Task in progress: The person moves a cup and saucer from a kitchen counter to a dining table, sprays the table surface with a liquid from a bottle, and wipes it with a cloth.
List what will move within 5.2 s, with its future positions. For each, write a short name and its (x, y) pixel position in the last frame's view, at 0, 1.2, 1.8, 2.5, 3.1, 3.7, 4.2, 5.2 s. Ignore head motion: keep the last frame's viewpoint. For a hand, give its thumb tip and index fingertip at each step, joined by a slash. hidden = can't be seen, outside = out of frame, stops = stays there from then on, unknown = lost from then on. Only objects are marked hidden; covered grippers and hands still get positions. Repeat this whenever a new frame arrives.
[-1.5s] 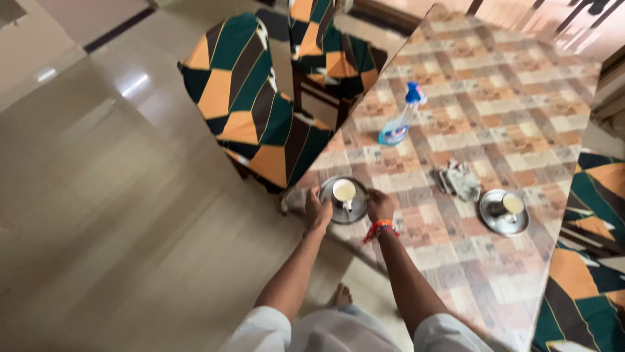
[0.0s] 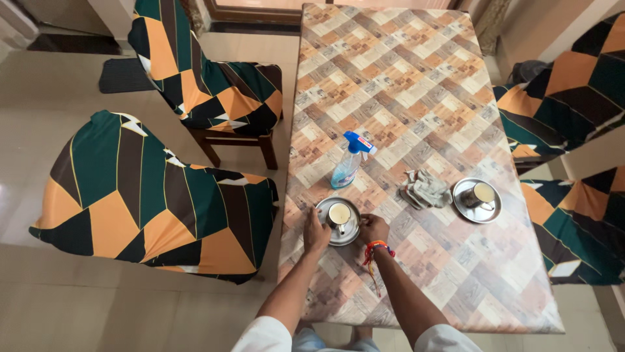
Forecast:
spray bottle with blue nozzle: (348, 164) (415, 173) (419, 172) (408, 180) (408, 180) (408, 180) hidden hidden
left hand: (324, 222)/(317, 206) (423, 164)/(415, 154) (422, 158)/(399, 151) (309, 178)/(297, 162) (164, 248)/(151, 224) (31, 317)/(27, 288) outside outside
right hand: (365, 220)/(362, 214) (427, 169)/(430, 153) (436, 171)/(450, 138) (320, 179)/(328, 153) (173, 239)/(174, 212) (55, 296)/(51, 276) outside outside

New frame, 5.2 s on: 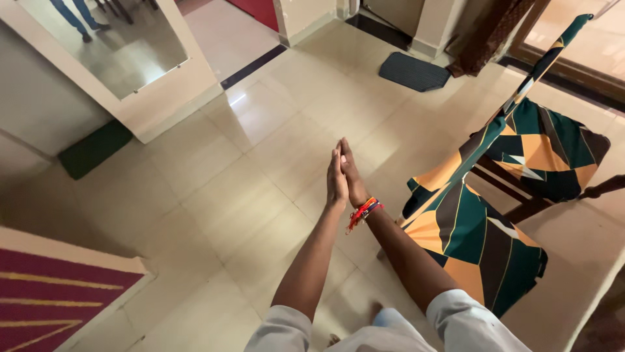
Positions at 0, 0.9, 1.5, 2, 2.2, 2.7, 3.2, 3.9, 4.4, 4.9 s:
left hand: (335, 152)/(340, 141) (290, 92)/(308, 80) (269, 49)/(286, 44) (277, 25)/(292, 22) (277, 13)/(292, 9) (275, 10)/(288, 7) outside outside outside outside
right hand: (342, 158)/(348, 140) (363, 68)/(345, 70) (332, 39)/(317, 42) (334, 10)/(319, 14) outside/(319, 1) outside outside outside outside outside

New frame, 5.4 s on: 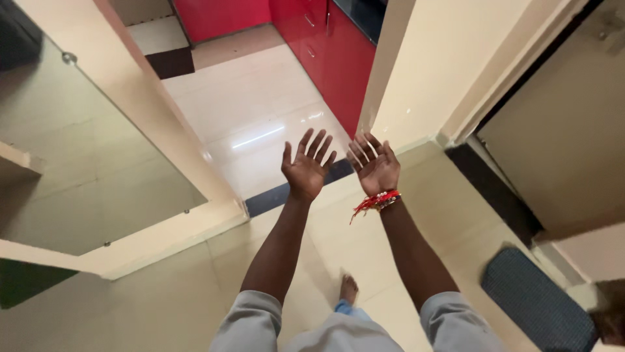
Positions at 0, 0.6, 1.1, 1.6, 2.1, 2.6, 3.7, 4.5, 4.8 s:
left hand: (287, 143)/(311, 130) (279, 91)/(299, 77) (266, 38)/(287, 34) (298, 22)/(296, 19) outside outside outside outside outside
right hand: (385, 144)/(367, 140) (382, 76)/(352, 70) (352, 46)/(330, 39) (333, 24)/(330, 25) outside outside outside outside outside

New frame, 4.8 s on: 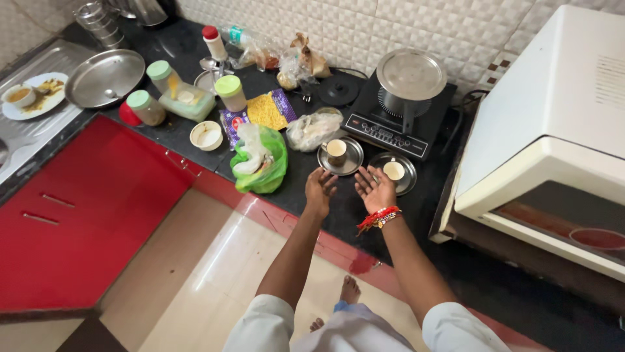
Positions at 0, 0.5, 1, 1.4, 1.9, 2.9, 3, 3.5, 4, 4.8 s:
cup of tea on steel saucer: (340, 154) (340, 154) (340, 155) (341, 157) (348, 173) (413, 248) (420, 255) (487, 344) outside outside
left hand: (318, 171)/(322, 168) (326, 162)/(320, 159) (323, 159)/(318, 146) (325, 164)/(319, 151) (329, 179)/(328, 171) (387, 245)/(390, 232) (396, 248)/(396, 239) (460, 312)/(470, 304) outside outside
right hand: (378, 169)/(369, 167) (358, 168)/(352, 170) (347, 171)/(358, 170) (353, 171)/(364, 165) (360, 191)/(374, 181) (422, 273)/(441, 270) (432, 284)/(450, 281) outside outside outside

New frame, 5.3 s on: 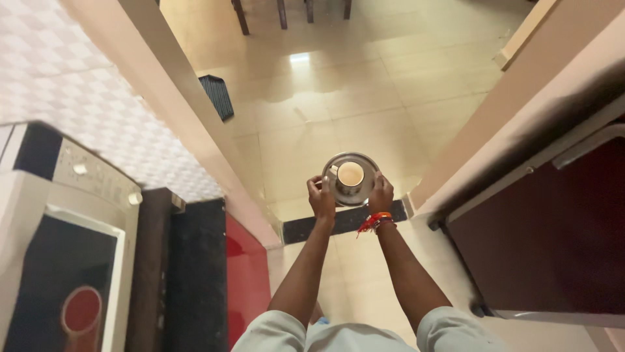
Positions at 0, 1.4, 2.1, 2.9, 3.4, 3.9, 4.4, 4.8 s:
cup of tea on steel saucer: (350, 178) (353, 108) (352, 76) (334, 42) (342, 12) outside outside outside
left hand: (324, 177)/(322, 177) (330, 105)/(329, 98) (331, 74)/(329, 69) (315, 39)/(312, 29) (324, 9)/(321, 1) outside outside outside
right hand: (380, 173)/(374, 174) (378, 101)/(374, 101) (373, 73)/(372, 69) (354, 41)/(354, 35) (358, 11)/(357, 6) (353, 1)/outside outside outside

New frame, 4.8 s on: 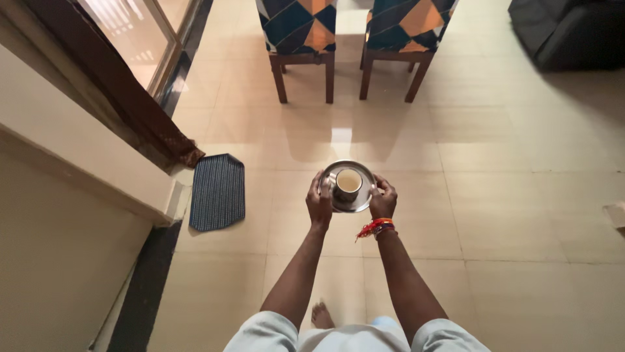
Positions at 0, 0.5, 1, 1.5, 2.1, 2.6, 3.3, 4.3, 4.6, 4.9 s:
cup of tea on steel saucer: (348, 186) (344, 148) (350, 109) (323, 88) (298, 65) (297, 38) (285, 22) outside outside outside
left hand: (325, 181)/(322, 171) (325, 141)/(320, 135) (334, 103)/(326, 98) (309, 81)/(301, 79) (284, 57)/(276, 54) (286, 40)/(275, 26) (281, 31)/(265, 16) (234, 5)/outside outside outside
right hand: (372, 186)/(373, 176) (369, 151)/(370, 140) (371, 110)/(370, 101) (345, 88)/(343, 81) (318, 66)/(317, 59) (315, 38)/(313, 31) (296, 19)/(296, 12) outside outside outside

